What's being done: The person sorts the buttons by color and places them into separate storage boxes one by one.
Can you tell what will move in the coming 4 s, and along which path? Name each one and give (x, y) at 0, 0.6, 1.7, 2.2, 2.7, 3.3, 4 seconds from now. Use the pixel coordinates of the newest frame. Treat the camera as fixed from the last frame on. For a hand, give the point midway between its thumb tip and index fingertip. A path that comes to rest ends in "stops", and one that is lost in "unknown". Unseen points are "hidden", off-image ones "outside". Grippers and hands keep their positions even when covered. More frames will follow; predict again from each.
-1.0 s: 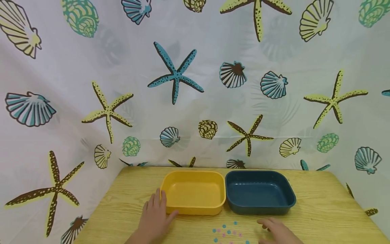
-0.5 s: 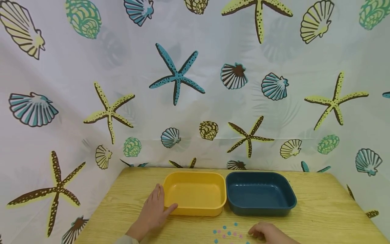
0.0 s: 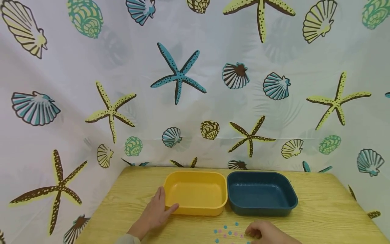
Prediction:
small blue button: (249, 243) hidden (248, 234) (245, 223) (238, 215) (231, 203) (224, 195)
right hand: (232, 227) (232, 229) (234, 223) (230, 213) (224, 204) (217, 194) (209, 187)

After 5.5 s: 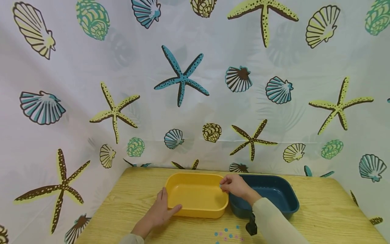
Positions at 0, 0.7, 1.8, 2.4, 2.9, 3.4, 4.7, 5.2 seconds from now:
small blue button: (221, 186) (220, 183) (219, 194) stops
right hand: (207, 179) (207, 176) (209, 176) (217, 194) (223, 209) (224, 219) (224, 221) (225, 223)

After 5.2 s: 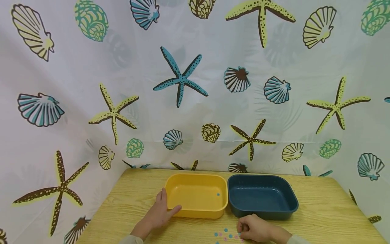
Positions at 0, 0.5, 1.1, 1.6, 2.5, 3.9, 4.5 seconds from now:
small blue button: hidden hidden (241, 229) (236, 225) (232, 204) (224, 192) (220, 188)
right hand: (225, 223) (226, 223) (226, 218) (222, 215) (218, 196) (210, 185) (206, 183)

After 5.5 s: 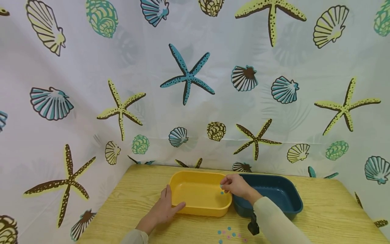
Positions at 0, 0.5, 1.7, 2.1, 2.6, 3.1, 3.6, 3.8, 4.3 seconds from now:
right hand: (208, 179) (207, 178) (221, 205) (221, 214) (221, 220) stops

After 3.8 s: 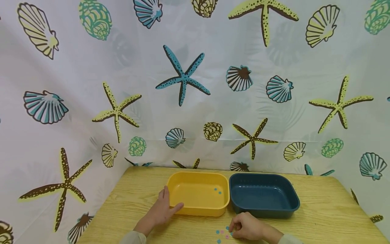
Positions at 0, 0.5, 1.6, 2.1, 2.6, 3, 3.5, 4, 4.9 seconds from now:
small blue button: (232, 234) (233, 234) (233, 229) (233, 227) (231, 217) (226, 205) (221, 198) (218, 195) (218, 190)
right hand: (217, 222) (218, 223) (221, 220) (220, 217) (217, 208) (213, 196) (207, 190) (206, 188) (205, 183)

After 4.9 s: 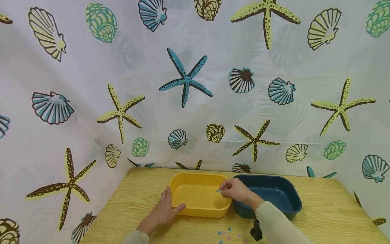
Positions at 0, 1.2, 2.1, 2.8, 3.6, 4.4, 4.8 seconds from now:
right hand: (208, 184) (206, 180) (208, 180) (215, 200) (217, 217) stops

